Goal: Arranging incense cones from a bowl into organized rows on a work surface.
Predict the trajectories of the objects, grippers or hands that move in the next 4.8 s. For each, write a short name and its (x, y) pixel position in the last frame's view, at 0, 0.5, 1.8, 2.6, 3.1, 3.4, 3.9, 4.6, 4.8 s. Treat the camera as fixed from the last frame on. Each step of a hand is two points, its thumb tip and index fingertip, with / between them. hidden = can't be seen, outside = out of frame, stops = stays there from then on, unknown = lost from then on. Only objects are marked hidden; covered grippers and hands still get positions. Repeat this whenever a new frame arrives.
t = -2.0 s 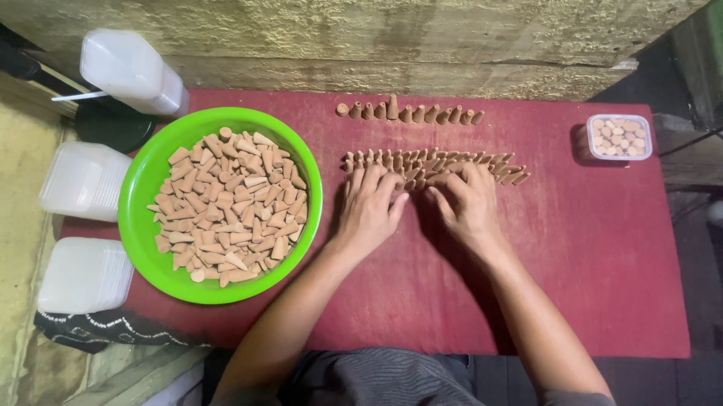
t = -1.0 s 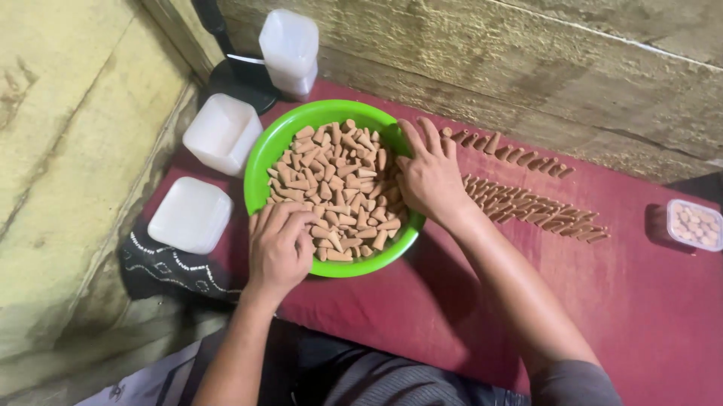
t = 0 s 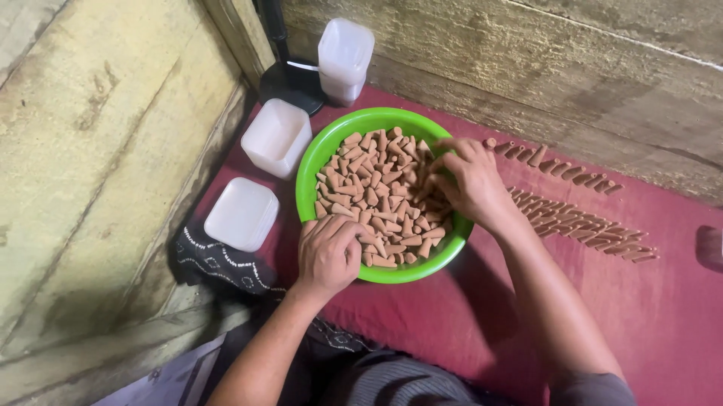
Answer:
tan incense cone: hidden hidden (409, 166) (411, 172) (375, 167) (467, 295) (600, 260) hidden hidden
tan incense cone: hidden hidden (418, 166) (414, 170) (460, 194) (515, 271) (591, 271) (572, 239) (570, 238)
left hand: (350, 236)/(363, 240) (349, 235)/(362, 239) (399, 159)/(406, 153) (404, 168)/(410, 161) (371, 168)/(368, 159) (444, 290)/(440, 282) (569, 264)/(574, 256) (566, 238)/(570, 231) (562, 237)/(566, 230)
right hand: (433, 182)/(437, 174) (386, 151)/(390, 136) (421, 168)/(423, 153) (417, 173)/(421, 163) (463, 196)/(461, 178) (520, 275)/(517, 265) (593, 271)/(598, 261) (574, 243)/(576, 239) (570, 243)/(573, 238)

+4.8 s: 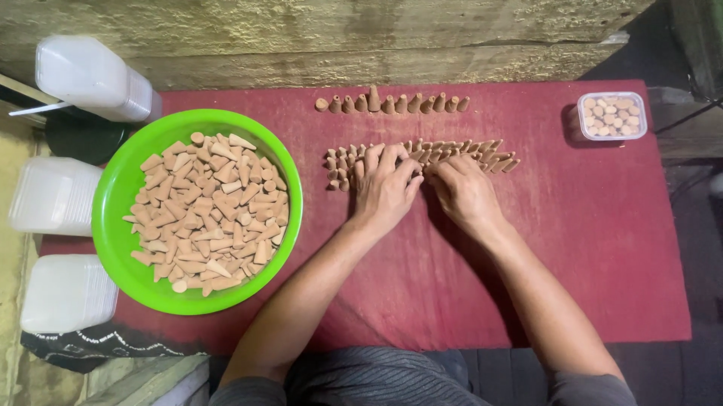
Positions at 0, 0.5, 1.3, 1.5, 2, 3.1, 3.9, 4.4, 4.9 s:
left hand: (419, 180)/(416, 172) (419, 183)/(416, 170) (267, 327)/(283, 322) (172, 305)/(188, 298) (161, 296)/(168, 280) (144, 293)/(148, 273) (187, 220)/(177, 216) (202, 249)/(198, 236) (210, 237)/(209, 236)
right hand: (434, 181)/(433, 175) (434, 184)/(435, 172) (300, 253)/(295, 240) (232, 287)/(192, 233) (177, 183)/(165, 164) (213, 154)/(198, 146) (219, 142)/(214, 144) (216, 150)/(210, 152) (217, 149)/(212, 151)

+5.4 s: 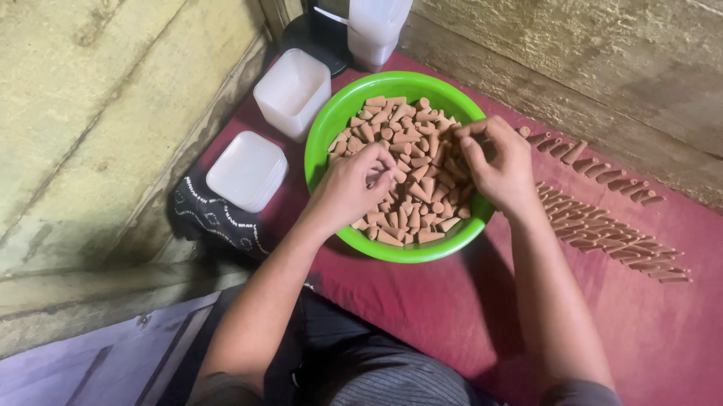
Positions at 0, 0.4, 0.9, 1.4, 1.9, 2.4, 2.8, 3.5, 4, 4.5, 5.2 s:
tan incense cone: (461, 134) (450, 156) (454, 143) (472, 134) (479, 131) (461, 138) (451, 137) (473, 136) (508, 274) (585, 311) (621, 260)
tan incense cone: hidden hidden hidden hidden hidden (437, 129) (441, 136) (433, 121) (389, 249) (535, 291) hidden
left hand: (392, 181)/(394, 169) (389, 173)/(394, 162) (387, 169)/(387, 157) (388, 169)/(394, 152) (440, 162)/(448, 148) (437, 128)/(450, 109) (441, 135)/(449, 122) (436, 122)/(442, 108) (382, 244)/(385, 235) (534, 295)/(537, 289) (600, 254)/(600, 248)
right hand: (465, 139)/(463, 134) (457, 165)/(455, 149) (450, 152)/(451, 135) (483, 133)/(483, 118) (486, 130)/(492, 110) (463, 139)/(462, 124) (456, 143)/(461, 130) (472, 138)/(477, 121) (509, 279)/(507, 268) (585, 313)/(586, 303) (621, 266)/(630, 258)

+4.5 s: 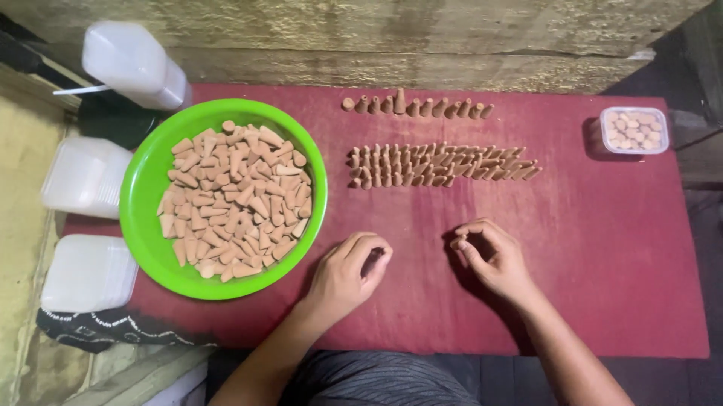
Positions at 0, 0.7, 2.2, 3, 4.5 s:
tan incense cone: (459, 240) (475, 176) hidden hidden hidden
left hand: (387, 256)/(387, 248) (458, 179)/(454, 175) (202, 262)/(222, 249) (179, 264)/(180, 242) (213, 256)/(193, 221)
right hand: (459, 241)/(456, 232) (477, 182)/(480, 173) (272, 197)/(262, 167) (202, 207)/(199, 205) (261, 104)/(241, 82)

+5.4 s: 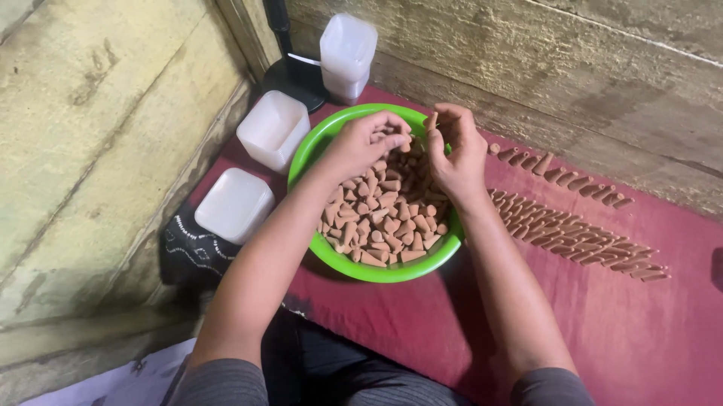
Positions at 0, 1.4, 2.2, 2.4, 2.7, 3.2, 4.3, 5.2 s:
tan incense cone: (432, 122) (417, 135) (558, 325) (608, 312) (632, 286) (615, 267) (622, 268) (612, 266)
tan incense cone: (406, 142) (377, 118) (501, 303) (576, 298) (617, 275) hidden hidden (599, 262)
left hand: (403, 138)/(410, 126) (378, 117)/(376, 105) (498, 307)/(502, 285) (573, 304)/(581, 293) (618, 280)/(622, 273) (602, 268)/(603, 261) (588, 261)/(584, 256) (574, 269)/(551, 268)
right hand: (435, 128)/(436, 106) (415, 143)/(421, 118) (559, 326)/(556, 322) (604, 314)/(611, 305) (634, 288)/(644, 279) (611, 272)/(619, 266) (621, 269)/(632, 268) (630, 271)/(633, 282)

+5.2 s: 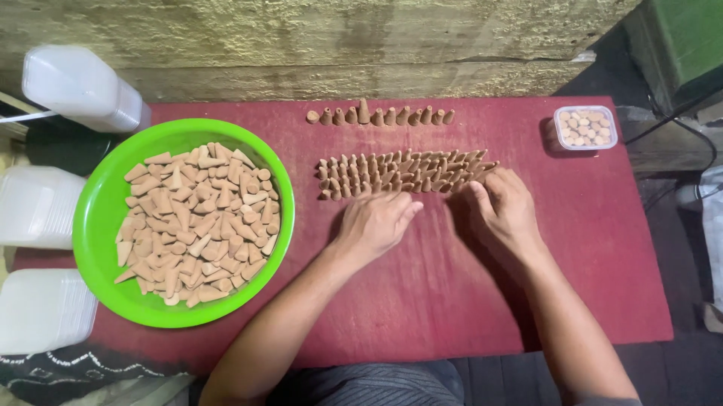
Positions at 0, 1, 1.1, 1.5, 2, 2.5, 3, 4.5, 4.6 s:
tan incense cone: hidden hidden hidden hidden hidden (251, 190) (240, 199) (257, 178) (260, 176)
left hand: (414, 210)/(399, 217) (137, 317)/(130, 285) (142, 316)/(132, 280) (146, 315)/(136, 279) (152, 310)/(156, 278) (190, 294)/(208, 277) (165, 228)/(160, 218) (240, 239)/(249, 195) (224, 244)/(238, 217)
right hand: (471, 185)/(479, 193) (164, 292)/(148, 253) (167, 250)/(144, 228) (163, 207)/(152, 170) (232, 266)/(227, 250) (250, 187)/(252, 178) (237, 207)/(238, 195) (253, 176)/(256, 172) (256, 174)/(259, 170)

